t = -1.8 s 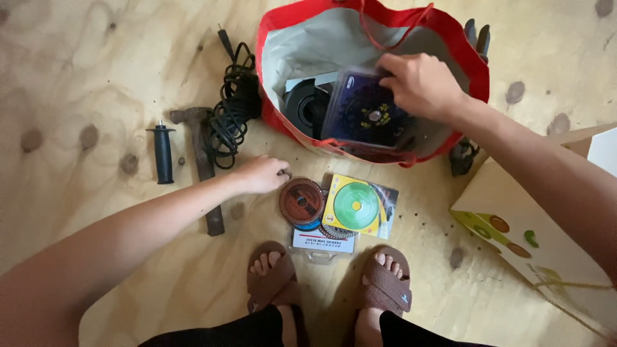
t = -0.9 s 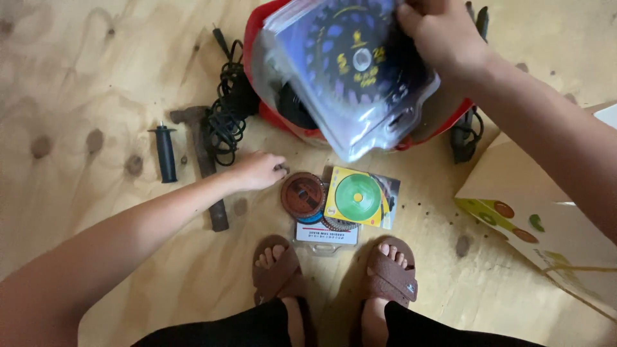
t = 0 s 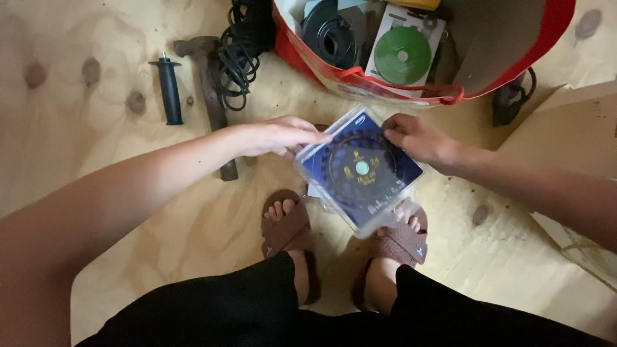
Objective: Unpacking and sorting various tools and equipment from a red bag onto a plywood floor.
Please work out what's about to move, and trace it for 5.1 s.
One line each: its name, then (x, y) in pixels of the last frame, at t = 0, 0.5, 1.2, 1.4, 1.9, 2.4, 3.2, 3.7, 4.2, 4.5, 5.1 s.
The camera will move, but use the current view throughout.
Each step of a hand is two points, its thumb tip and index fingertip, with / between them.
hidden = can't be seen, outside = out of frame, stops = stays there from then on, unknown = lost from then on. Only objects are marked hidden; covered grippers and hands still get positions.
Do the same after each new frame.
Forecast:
blue saw blade in clear plastic pack: (362, 171) (361, 188) (357, 168) (359, 162) (348, 167) stops
yellow-handled screwdriver: (410, 3) (410, 3) (410, 3) (410, 3) (410, 3) (410, 3) outside outside (304, 140) (342, 112) (350, 106)
left hand: (333, 139)/(323, 141) (330, 156)/(338, 146) (333, 163)/(328, 163) (293, 147)/(327, 145) (297, 178)/(314, 158) (298, 166)/(309, 151) (273, 156)/(279, 150) (284, 154)/(285, 150) (299, 154)/(294, 148) (283, 156)/(276, 154) (284, 150)/(280, 148)
right hand: (386, 133)/(382, 127) (378, 134)/(372, 156) (387, 121)/(382, 136) (390, 115)/(385, 125) (389, 145)/(398, 147) outside (389, 20)/outside outside/(419, 4) (341, 132)/(349, 161) (364, 120)/(359, 123) (372, 127)/(384, 111)

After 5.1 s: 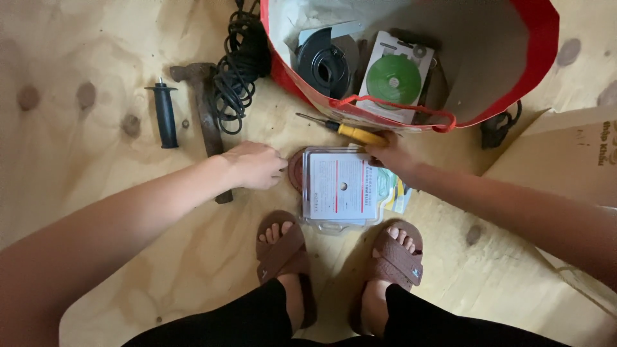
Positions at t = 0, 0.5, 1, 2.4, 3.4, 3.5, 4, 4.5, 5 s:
pair of short dark brown bars: hidden hidden hidden hidden (370, 51) (366, 52) (378, 40) (328, 144) (307, 179)
left hand: (279, 175)/(275, 173) (279, 177)/(276, 172) (285, 174)/(277, 170) (263, 173)/(254, 177) (260, 172)/(254, 175) (261, 171)/(254, 174) (287, 152)/(292, 150) (303, 105)/(325, 115) (283, 130)/(312, 158)
right hand: (365, 151)/(377, 135) (367, 158)/(382, 131) (369, 116)/(362, 121) (362, 29)/(378, 26) (358, 61)/(364, 36) (357, 59)/(361, 41) (378, 17)/(380, 7) (324, 113)/(324, 107) (311, 166)/(306, 132)

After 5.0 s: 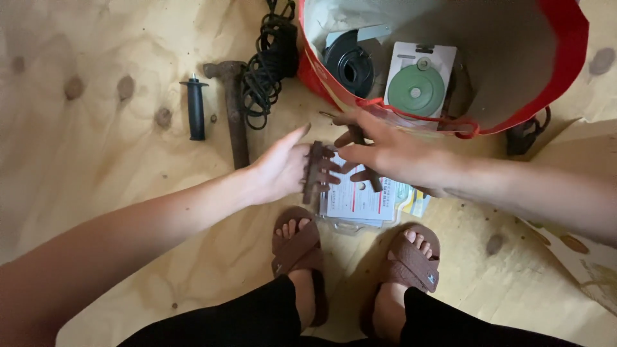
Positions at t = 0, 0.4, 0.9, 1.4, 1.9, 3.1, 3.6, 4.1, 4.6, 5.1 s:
pair of short dark brown bars: (333, 169) (323, 154) (302, 145) (298, 128) (302, 132) (306, 131) stops
green cutting disc on white and yellow card: (416, 87) (416, 87) (416, 87) (416, 87) (416, 87) (416, 87) (418, 80) (425, 81) (412, 5) (300, 144)
small silver metal washer: (422, 64) (422, 64) (422, 64) (422, 64) (422, 64) hidden hidden (435, 64) outside (324, 97)
left hand: (312, 121)/(336, 151) (317, 90)/(351, 126) (312, 137)/(314, 131) (307, 125)/(298, 113) (308, 130)/(301, 118) (301, 131)/(304, 120) (292, 134)/(293, 126) (300, 127)/(304, 125) (304, 118)/(307, 117) (265, 94)/(280, 108)
right hand: (340, 152)/(335, 122) (321, 136)/(327, 110) (366, 160)/(358, 172) (390, 163)/(379, 174) (389, 166)/(378, 178) (405, 43)/(406, 38) (426, 60)/(417, 42) (436, 55)/(437, 41) outside (328, 82)/(331, 74)

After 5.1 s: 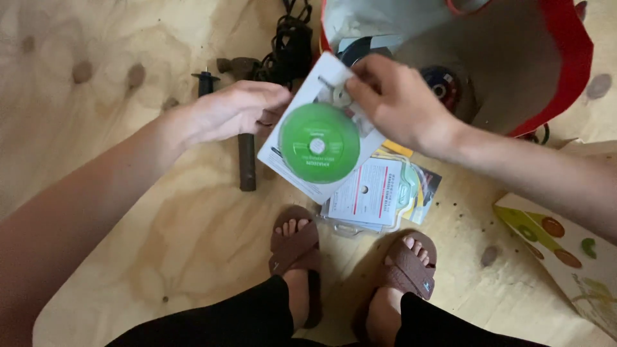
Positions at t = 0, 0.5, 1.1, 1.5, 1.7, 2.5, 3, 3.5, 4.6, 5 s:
green cutting disc on white and yellow card: (321, 135) (291, 169) (286, 152) (298, 148) (310, 151) (353, 164) (353, 157) stops
small silver metal washer: (341, 95) (324, 146) (364, 147) (371, 173) (373, 172) hidden hidden hidden hidden hidden
flap disc with blue and red label: (439, 90) (439, 90) (439, 90) (439, 90) (439, 90) (439, 90) (439, 90) (439, 90) (379, 109) (338, 123)
left hand: (282, 89)/(294, 104) (283, 137)/(287, 137) (282, 132)/(278, 124) (289, 126)/(286, 120) (299, 128)/(300, 125) (316, 183)/(332, 185) (311, 162)/(321, 164) (322, 159)/(321, 161) (318, 153)/(318, 154) (315, 135)/(308, 142)
right hand: (346, 82)/(347, 74) (333, 139)/(327, 117) (360, 157)/(361, 147) (372, 168)/(374, 167) (371, 148)/(373, 164) (377, 168)/(375, 157) (383, 169)/(382, 165) (423, 52)/(423, 48) unknown

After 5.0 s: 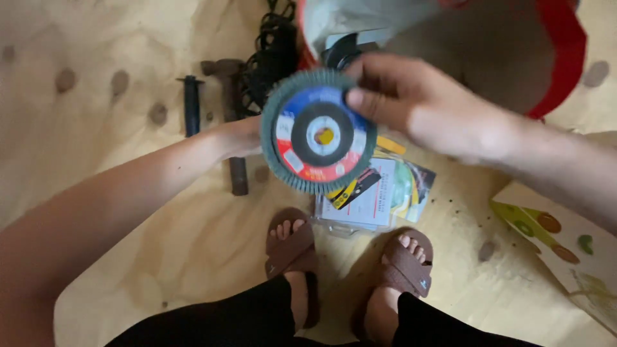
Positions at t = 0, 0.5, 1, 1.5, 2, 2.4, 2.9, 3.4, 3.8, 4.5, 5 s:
flap disc with blue and red label: (321, 134) (322, 180) (322, 166) (337, 163) (332, 164) (326, 152) (330, 142) (331, 147) stops
black angle grinder guard: (342, 50) (342, 50) (342, 50) (342, 50) (342, 50) (342, 50) (342, 50) (342, 50) (351, 66) (395, 21) (350, 230)
left hand: (304, 140)/(299, 146) (320, 164)/(323, 196) (326, 156)/(323, 141) (333, 150)/(326, 137) (331, 147)/(323, 153) (325, 147)/(320, 137) (326, 133)/(323, 130) (329, 136)/(332, 125) (323, 134)/(326, 125) (322, 138)/(320, 128) (326, 147)/(326, 142)
right hand: (348, 101)/(331, 100) (347, 177)/(342, 160) (355, 173)/(353, 151) (365, 161)/(360, 157) (360, 175)/(352, 167) (370, 185)/(353, 189) (408, 44)/(399, 46) (380, 57)/(378, 40) (367, 61)/(379, 57) (423, 15)/(419, 31) (357, 188)/(354, 195)

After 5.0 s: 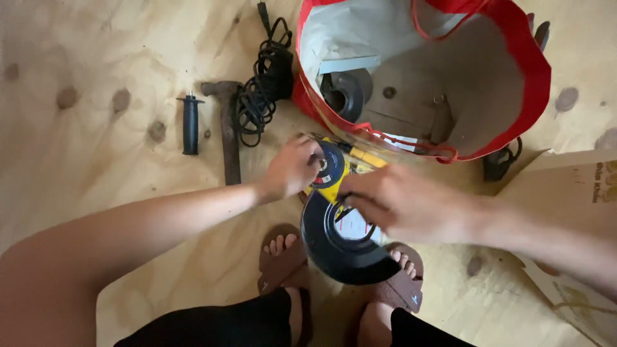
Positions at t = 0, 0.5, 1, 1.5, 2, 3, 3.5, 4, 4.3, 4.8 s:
black angle grinder guard: (342, 241) (332, 220) (349, 198) (368, 195) (368, 185) stops
left hand: (320, 164)/(320, 160) (335, 210)/(331, 218) (338, 203)/(330, 182) (359, 208)/(347, 184) (347, 191)/(339, 184) (317, 176)/(319, 177) (318, 174)/(319, 175) (316, 174)/(320, 175) (316, 172)/(319, 174) (311, 171)/(314, 170)
right hand: (349, 202)/(347, 209) (361, 219)/(353, 209) (365, 203)/(371, 195) (378, 199)/(380, 193) (367, 203)/(376, 203) (443, 93)/(446, 97) (446, 93)/(447, 98) (434, 91)/(432, 94) (399, 88)/(400, 79) (402, 85)/(401, 81)

